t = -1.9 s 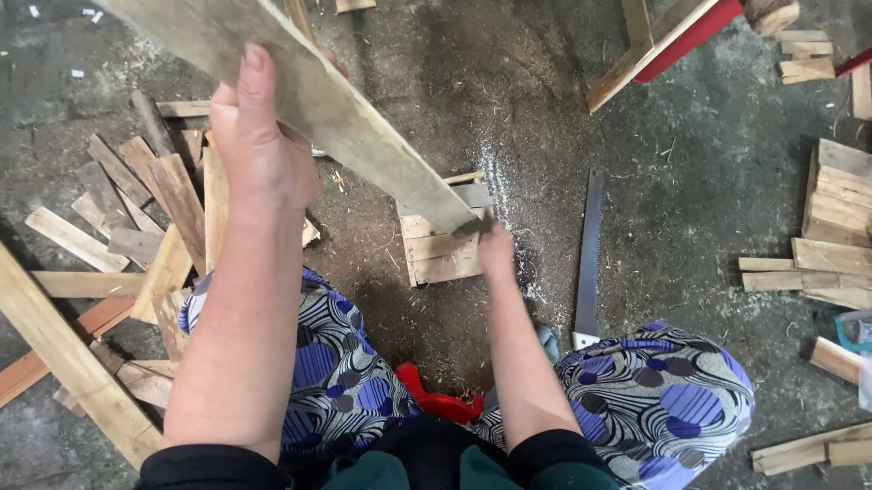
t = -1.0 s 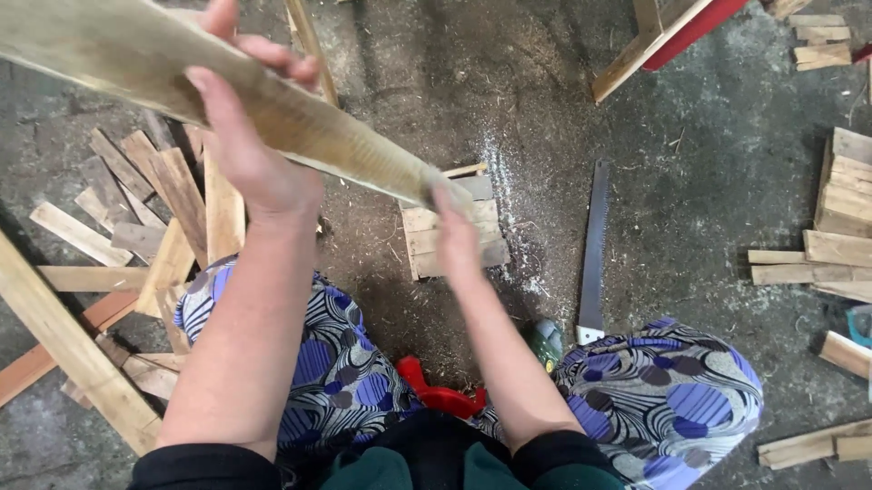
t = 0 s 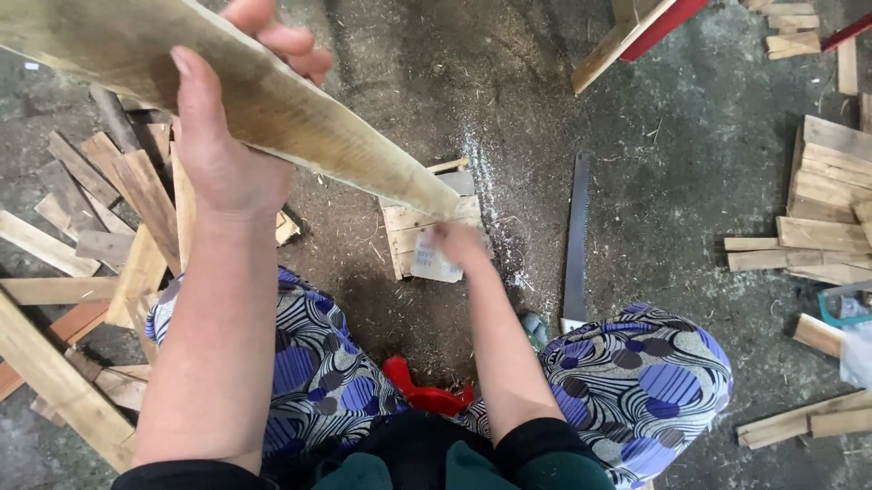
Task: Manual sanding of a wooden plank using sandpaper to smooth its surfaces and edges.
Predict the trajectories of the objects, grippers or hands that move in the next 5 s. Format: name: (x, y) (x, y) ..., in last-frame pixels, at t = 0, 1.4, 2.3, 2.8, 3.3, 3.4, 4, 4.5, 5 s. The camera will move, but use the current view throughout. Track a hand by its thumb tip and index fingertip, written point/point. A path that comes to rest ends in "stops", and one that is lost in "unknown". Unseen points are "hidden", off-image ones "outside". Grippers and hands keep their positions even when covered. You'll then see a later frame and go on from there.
long pale wooden plank: (272, 109) (283, 111) (282, 122) (289, 118) (308, 122) (313, 121) stops
left hand: (180, 61)/(253, 10) (271, 95)/(324, 48) (218, 104)/(291, 71) (232, 90)/(294, 65) (303, 114)/(336, 74) (309, 116)/(344, 74) (312, 126)/(346, 85) (309, 125)/(344, 83) (305, 118)/(335, 77)
right hand: (436, 229)/(437, 232) (470, 202)/(470, 201) (446, 201)/(444, 198) (454, 204)/(453, 194) (455, 196)/(458, 188) (457, 194)/(459, 188) (457, 196)/(459, 194) (458, 195)/(460, 195) (487, 221)/(483, 218)

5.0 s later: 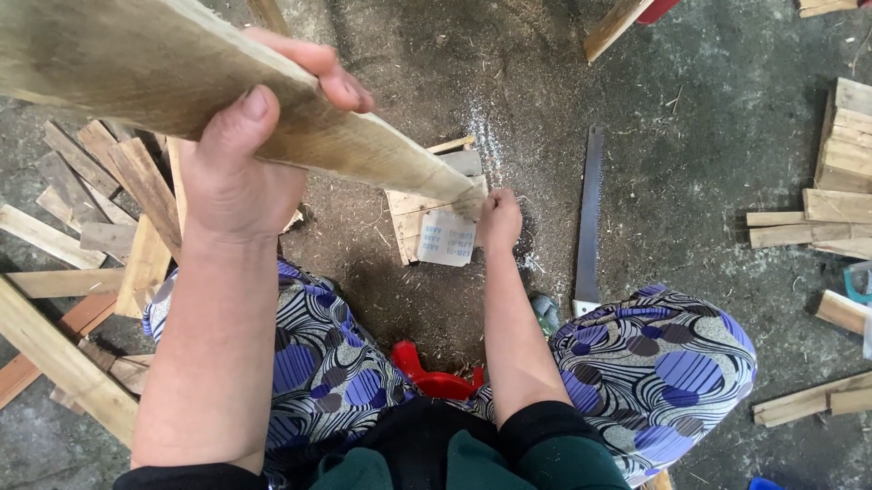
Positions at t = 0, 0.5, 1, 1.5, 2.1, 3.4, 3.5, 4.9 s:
long pale wooden plank: (293, 116) (286, 112) (291, 116) (296, 115) (295, 108) (214, 79) (215, 82) (272, 86)
left hand: (280, 105)/(314, 56) (262, 105)/(306, 60) (276, 115)/(323, 71) (280, 112)/(322, 68) (279, 100)/(317, 56) (321, 137)/(358, 94) (322, 137)/(359, 97) (260, 41)/outside
right hand: (493, 205)/(489, 202) (467, 185)/(467, 178) (472, 186)/(473, 186) (483, 181)/(478, 179) (467, 186)/(466, 180) (457, 170)/(456, 170) (460, 169)/(458, 171) (385, 302)/(383, 294)

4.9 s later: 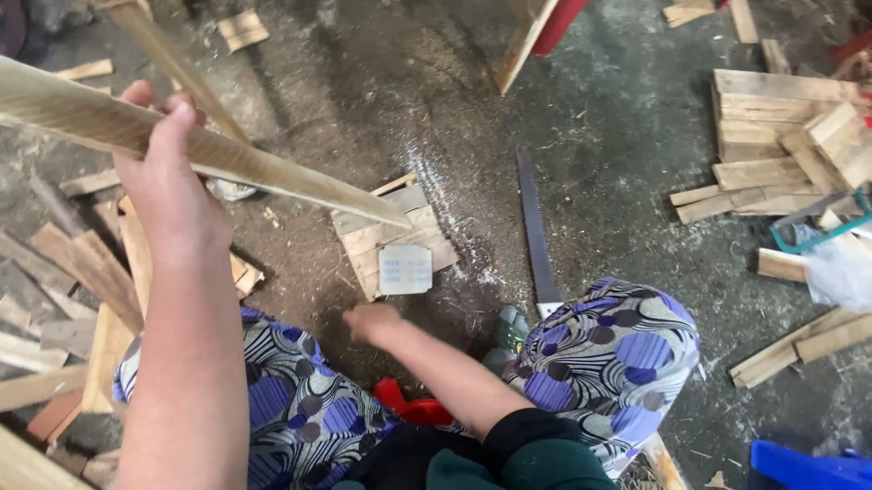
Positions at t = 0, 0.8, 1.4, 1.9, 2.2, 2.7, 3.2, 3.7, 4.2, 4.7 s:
long pale wooden plank: (204, 150) (235, 127) (248, 71) (229, 79) (219, 105) (238, 158) (217, 129) (204, 143) (230, 167) (275, 163)
piece of sandpaper: (405, 269) (405, 269) (405, 269) (387, 259) (392, 257) (439, 244) (343, 185) (415, 236) (393, 231) (375, 200)
left hand: (186, 113)/(145, 84) (224, 99)/(201, 66) (294, 73)/(254, 34) (269, 91)/(260, 54) (210, 94)/(232, 66) (205, 107)/(237, 97) (314, 139)/(266, 99) (236, 113)/(216, 97) (192, 110)/(195, 99) (268, 119)/(268, 102)
right hand: (360, 336)/(357, 329) (402, 318)/(401, 316) (421, 295)/(417, 249) (426, 282)/(411, 251) (421, 276)/(411, 254) (458, 226)/(450, 224) (359, 232)/(343, 177) (422, 261)/(425, 231) (405, 249)/(401, 217) (391, 226)/(378, 192)

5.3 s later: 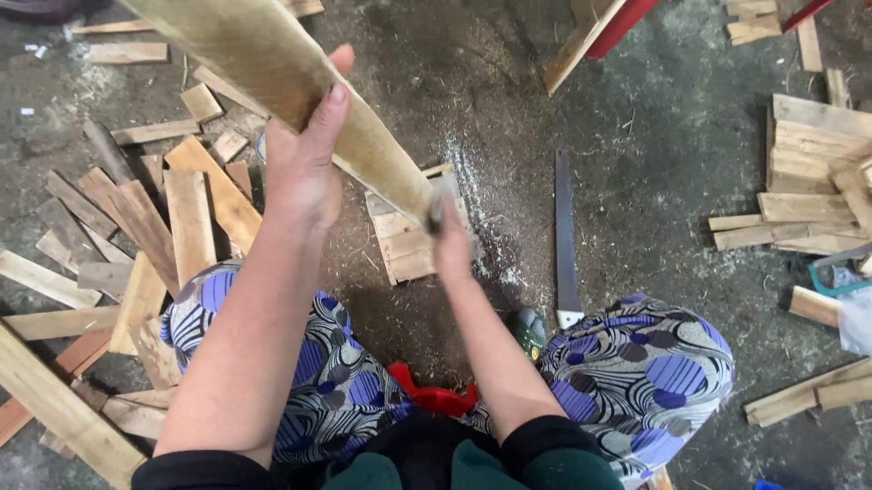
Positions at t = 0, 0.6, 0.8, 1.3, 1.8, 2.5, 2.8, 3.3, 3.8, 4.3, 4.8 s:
long pale wooden plank: (320, 102) (298, 112) (293, 130) (293, 135) (295, 134) (305, 135) (308, 106) (238, 138) (261, 123) (279, 108) (226, 145)
piece of sandpaper: (441, 204) (423, 220) (417, 219) (440, 241) (432, 213) (437, 227) (385, 167) (447, 194) (405, 191) (380, 191) (472, 182)
left hand: (347, 96)/(337, 58) (281, 87)/(271, 57) (303, 85)/(280, 48) (268, 86)/(281, 60) (302, 100)/(303, 58) (310, 101)/(302, 51) (348, 111)/(355, 86) (156, 122)/(236, 61) (263, 141)/(312, 84) (287, 136)/(357, 88) (80, 141)/(169, 61)
right hand: (450, 203)/(444, 190) (430, 230)/(420, 210) (424, 236)/(412, 206) (446, 266)/(442, 246) (433, 231)/(437, 205) (437, 233)/(438, 222) (398, 225)/(380, 178) (456, 232)/(445, 189) (420, 212)/(403, 173) (398, 216)/(381, 176) (472, 200)/(474, 176)

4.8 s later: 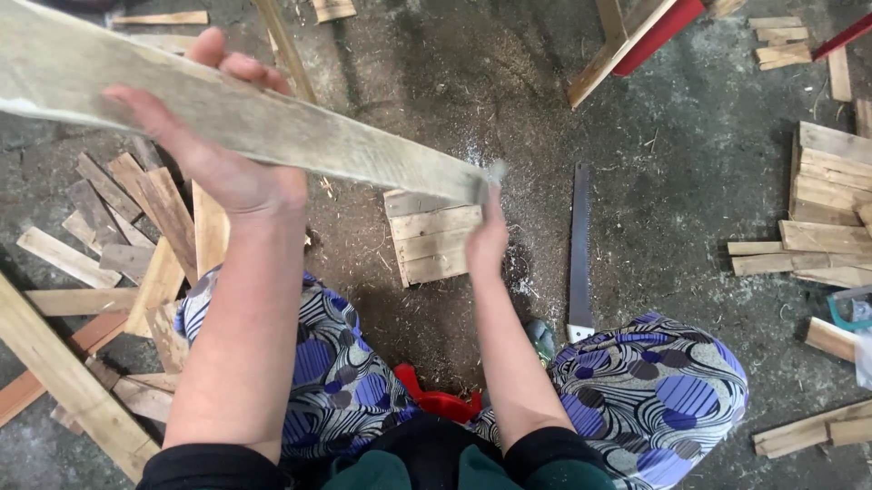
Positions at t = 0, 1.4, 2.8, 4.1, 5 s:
long pale wooden plank: (259, 125) (650, 187) (308, 82) (264, 131) (256, 119)
piece of sandpaper: (490, 184) (490, 189) (408, 163) (401, 184) (439, 211)
left hand: (121, 110)/(210, 39) (432, 124)/(436, 111) (388, 117)/(373, 76) (199, 111)/(190, 25) (180, 63)/(208, 25)
right hand: (489, 201)/(492, 178) (468, 189)/(492, 172) (420, 228)/(403, 170) (429, 230)/(405, 173) (444, 236)/(433, 203)

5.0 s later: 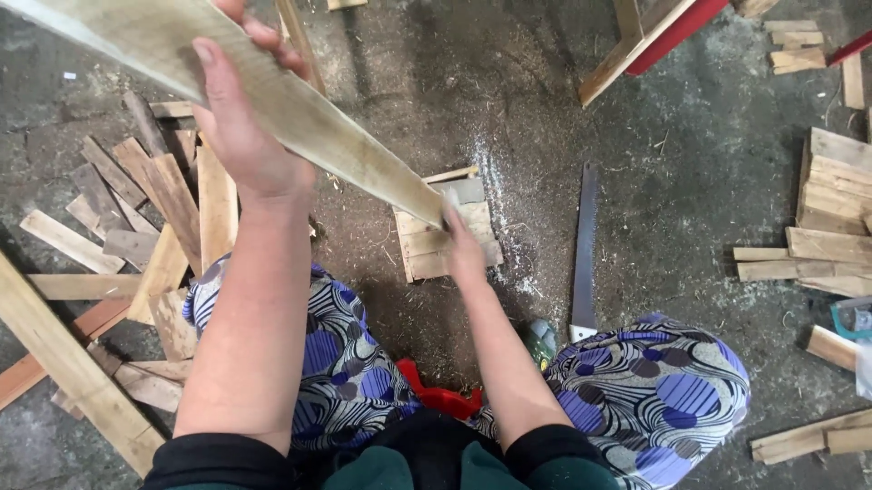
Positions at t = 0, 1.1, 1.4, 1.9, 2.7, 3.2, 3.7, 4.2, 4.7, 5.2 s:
long pale wooden plank: (279, 106) (296, 88) (302, 105) (287, 94) (366, 93) (303, 82) (328, 79) (246, 106) (256, 116) (269, 121)
piece of sandpaper: (450, 207) (400, 186) (458, 222) (452, 208) (460, 227) (465, 171) (438, 157) (466, 234) (463, 254) (463, 254)
left hand: (207, 45)/(235, 6) (339, 73)/(320, 12) (290, 75)/(294, 27) (198, 60)/(237, 4) (452, 137)/(443, 86) (308, 75)/(354, 63) (377, 116)/(418, 79) (4, 66)/outside (45, 54)/(192, 16) (78, 50)/(219, 36)
right hand: (453, 232)/(444, 198) (400, 215)/(393, 179) (456, 252)/(460, 225) (469, 236)/(453, 213) (462, 248)/(454, 225) (457, 198)/(450, 170) (437, 188)/(432, 157) (462, 229)/(463, 234) (483, 213)/(475, 193) (464, 225)/(461, 218)

